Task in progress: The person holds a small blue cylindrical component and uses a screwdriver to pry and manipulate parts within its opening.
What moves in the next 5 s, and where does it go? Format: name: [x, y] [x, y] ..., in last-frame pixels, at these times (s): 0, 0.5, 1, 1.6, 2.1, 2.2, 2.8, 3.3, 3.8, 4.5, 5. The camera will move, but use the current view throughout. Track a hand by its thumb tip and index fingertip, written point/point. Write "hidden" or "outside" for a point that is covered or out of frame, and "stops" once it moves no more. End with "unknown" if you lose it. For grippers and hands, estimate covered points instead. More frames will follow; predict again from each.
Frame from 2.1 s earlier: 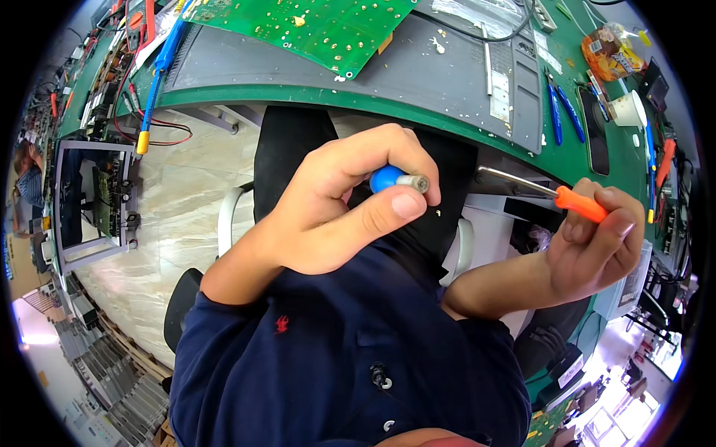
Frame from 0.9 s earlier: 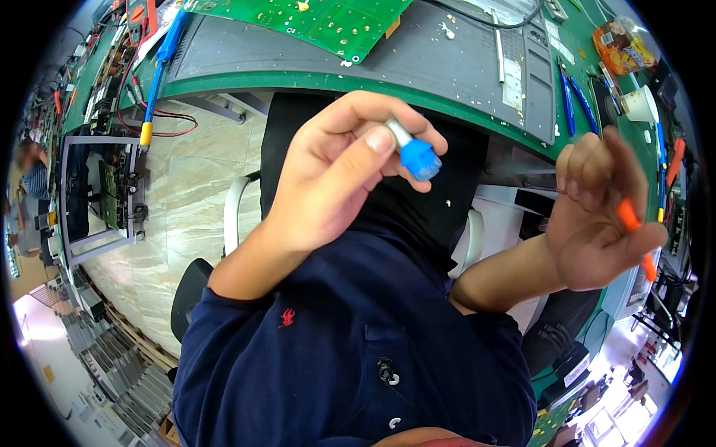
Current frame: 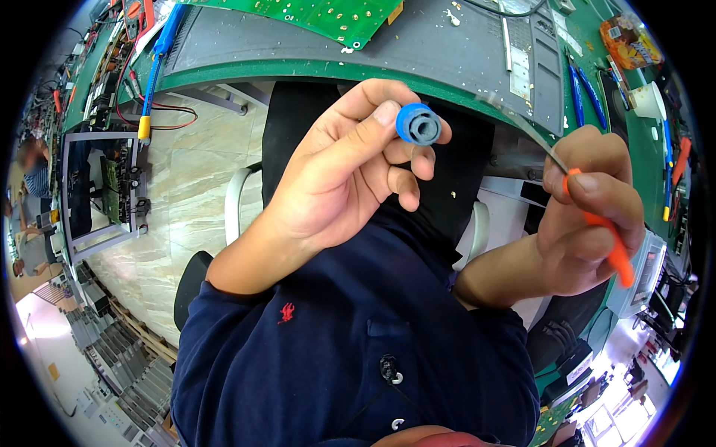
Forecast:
small blue cylindrical nozzle: [416, 122] [403, 126] [402, 116] [407, 141] [396, 162] [388, 127] [395, 170] [371, 127] [368, 141] [400, 165] [398, 151]
orange-handled double-ended screwdriver tool: [602, 225] [583, 218] [555, 216] [565, 210] [559, 207] [549, 211] [561, 209] [533, 204] [525, 203] [547, 191] [551, 192]
left hand: [375, 113]/[413, 92] [366, 100]/[401, 96] [390, 142]/[398, 90] [395, 155]/[391, 112] [383, 174]/[393, 126] [382, 147]/[384, 94] [382, 178]/[391, 137] [378, 146]/[367, 84] [378, 157]/[375, 98] [403, 190]/[415, 128] [401, 165]/[408, 122]
right hand: [580, 260]/[581, 161] [540, 234]/[566, 156] [494, 207]/[525, 164] [519, 202]/[518, 152] [516, 213]/[507, 164] [506, 204]/[499, 154] [515, 219]/[506, 168] [572, 277]/[500, 143] [566, 213]/[484, 154] [585, 176]/[502, 159] [595, 179]/[522, 145]

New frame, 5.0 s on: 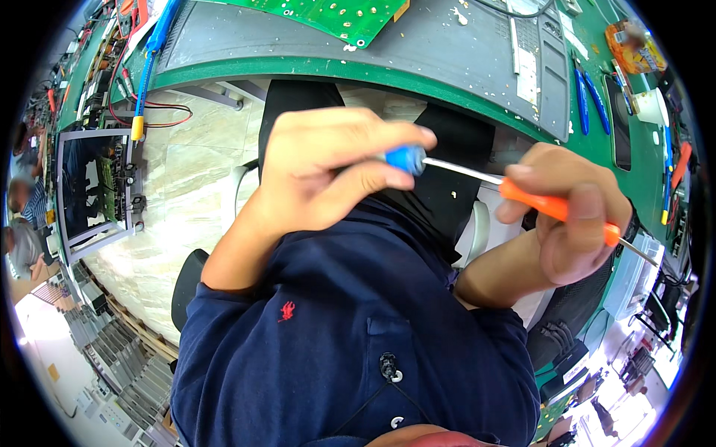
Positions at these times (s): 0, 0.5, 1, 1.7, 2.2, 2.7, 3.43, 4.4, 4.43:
small blue cylindrical nozzle: [404, 159] [393, 143] [403, 151] [410, 150] [392, 143] [408, 162] [401, 143] [382, 169] [381, 172]
orange-handled double-ended screwdriver tool: [562, 209] [581, 238] [579, 233] [558, 236] [521, 233] [529, 221] [572, 232] [529, 219] [527, 217]
left hand: [407, 173]/[415, 127] [403, 166]/[414, 110] [407, 165]/[419, 118] [409, 162]/[432, 129] [397, 153]/[419, 133] [407, 171]/[428, 143] [384, 148]/[430, 131] [387, 178]/[414, 164] [384, 181]/[412, 169]
right hand: [605, 199]/[535, 159] [621, 265]/[550, 190] [612, 268]/[548, 184] [578, 248]/[525, 191] [507, 216]/[484, 177] [515, 198]/[486, 170] [597, 255]/[547, 178] [512, 234]/[491, 190] [512, 235]/[490, 191]

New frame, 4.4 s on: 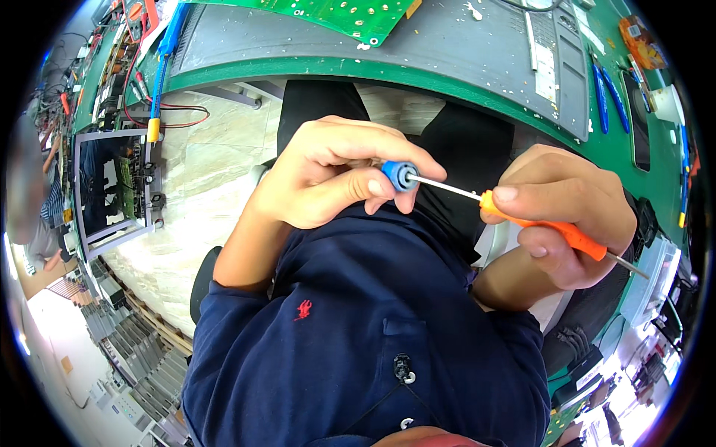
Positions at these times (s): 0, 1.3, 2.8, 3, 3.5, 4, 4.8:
small blue cylindrical nozzle: [398, 174] [410, 176] [405, 175] [400, 154] [362, 109] [386, 111] [408, 113]
orange-handled double-ended screwdriver tool: [546, 223] [530, 217] [536, 209] [530, 180] [595, 200] [640, 195] [626, 206]
left hand: [401, 184]/[430, 170] [411, 188]/[426, 174] [408, 187]/[434, 169] [404, 165]/[427, 151] [378, 127]/[382, 124] [469, 197]/[470, 186] [422, 114]/[417, 101]
right hand: [530, 242]/[509, 195] [512, 223]/[482, 188] [505, 211]/[486, 180] [500, 186]/[473, 157] [578, 204]/[560, 168] [649, 198]/[629, 147] [632, 206]/[613, 146]

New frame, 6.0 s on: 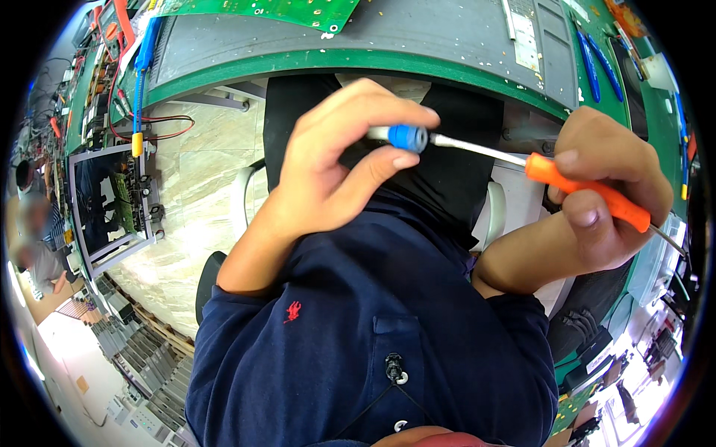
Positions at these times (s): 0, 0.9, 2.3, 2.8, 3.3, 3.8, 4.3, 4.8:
small blue cylindrical nozzle: [402, 136] [392, 109] [379, 142] [367, 132] [380, 134] [320, 111] [377, 127] [371, 131]
orange-handled double-ended screwdriver tool: [588, 191] [609, 186] [545, 171] [529, 157] [528, 160] [623, 184] [586, 206] [551, 201]
left hand: [402, 150]/[416, 115] [395, 130]/[409, 96] [387, 152]/[406, 123] [375, 144]/[387, 108] [382, 147]/[395, 114] [326, 122]/[337, 97] [377, 143]/[404, 99] [376, 140]/[388, 95]
right hand: [569, 211]/[568, 149] [606, 218]/[586, 146] [530, 169]/[492, 131] [505, 143]/[464, 117] [502, 143]/[468, 124] [637, 173]/[601, 128] [589, 222]/[540, 151] [549, 201]/[500, 141]

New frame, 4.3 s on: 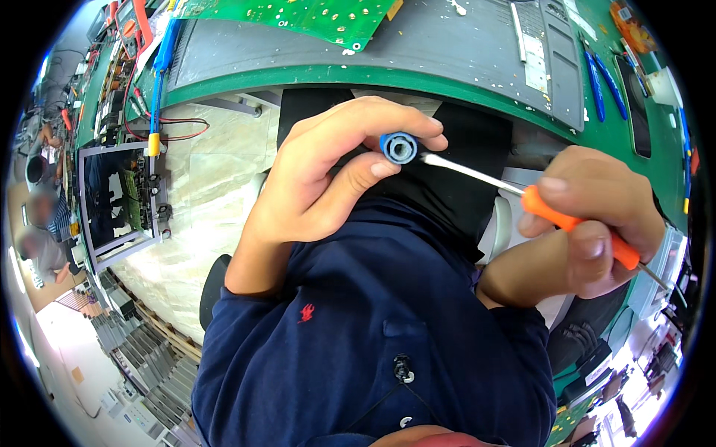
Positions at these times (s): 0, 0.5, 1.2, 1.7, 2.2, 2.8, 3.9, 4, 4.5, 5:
small blue cylindrical nozzle: [397, 146] [391, 149] [396, 150] [390, 142] [396, 152] [389, 161] [391, 151] [381, 151] [369, 153] [373, 152]
orange-handled double-ended screwdriver tool: [582, 226] [551, 221] [534, 196] [586, 209] [557, 239] [522, 238] [559, 250] [573, 251] [567, 264] [517, 240]
left hand: [397, 161]/[423, 121] [395, 158]/[408, 117] [399, 156]/[409, 120] [399, 154]/[413, 119] [400, 168]/[409, 121] [399, 166]/[406, 120] [402, 167]/[409, 113] [397, 160]/[406, 106] [386, 162]/[398, 112] [390, 170]/[415, 111]
right hand: [583, 239]/[544, 176] [548, 222]/[509, 166] [526, 173]/[485, 152] [603, 199]/[544, 164] [574, 244]/[517, 179] [531, 224]/[472, 168] [590, 287]/[528, 182] [594, 314]/[547, 190] [530, 284]/[535, 222] [484, 225]/[481, 191]

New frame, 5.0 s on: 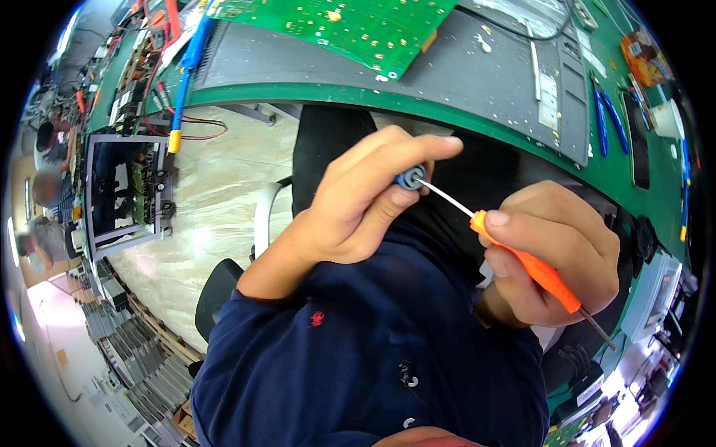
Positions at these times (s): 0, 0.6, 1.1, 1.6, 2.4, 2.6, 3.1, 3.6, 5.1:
small blue cylindrical nozzle: [409, 177] [393, 186] [382, 198] [387, 186] [414, 173] [421, 169] [470, 183] [462, 197] [480, 220]
orange-handled double-ended screwdriver tool: [528, 260] [530, 203] [504, 210] [490, 207] [515, 213] [526, 195] [567, 201] [593, 207] [581, 195]
left hand: [424, 194]/[448, 144] [387, 197]/[436, 188] [384, 214]/[397, 219] [387, 198]/[393, 197] [417, 187]/[410, 181] [425, 182]/[416, 173] [472, 193]/[462, 183] [473, 210]/[463, 200] [486, 241]/[477, 218]
right hand: [500, 247]/[504, 219] [548, 212]/[510, 168] [504, 224]/[473, 199] [484, 223]/[452, 193] [509, 224]/[484, 191] [543, 206]/[508, 151] [629, 182]/[569, 228] [649, 181]/[605, 235] [632, 150]/[605, 208]

